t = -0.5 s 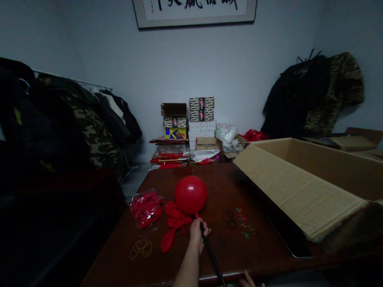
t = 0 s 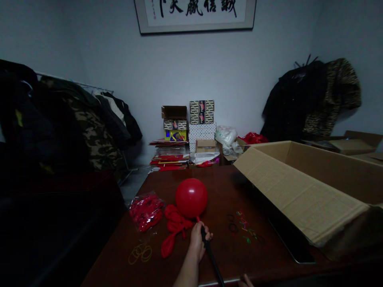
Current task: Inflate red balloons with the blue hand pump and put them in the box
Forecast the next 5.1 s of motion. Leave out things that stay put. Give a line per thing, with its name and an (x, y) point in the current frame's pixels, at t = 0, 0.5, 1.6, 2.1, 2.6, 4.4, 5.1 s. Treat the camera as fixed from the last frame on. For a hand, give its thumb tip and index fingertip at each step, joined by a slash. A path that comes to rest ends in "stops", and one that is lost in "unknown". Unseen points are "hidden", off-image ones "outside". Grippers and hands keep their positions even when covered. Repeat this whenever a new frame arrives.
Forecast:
inflated red balloon: (191, 198) (191, 197) (192, 198) (192, 198) (191, 197) (189, 194) (190, 187)
blue and black hand pump: (211, 255) (211, 252) (211, 255) (210, 254) (211, 251) (214, 243) (210, 234)
left hand: (202, 221)/(203, 226) (202, 219)/(203, 225) (203, 221)/(203, 227) (202, 220)/(204, 226) (202, 219)/(203, 226) (203, 212)/(204, 217) (203, 208)/(204, 213)

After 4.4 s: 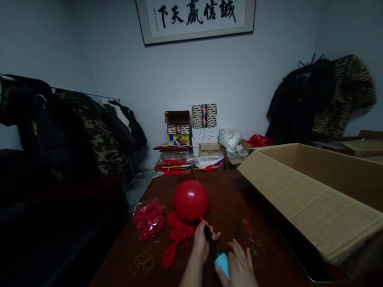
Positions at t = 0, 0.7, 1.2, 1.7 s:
blue and black hand pump: (217, 254) (213, 244) (212, 249) (216, 253)

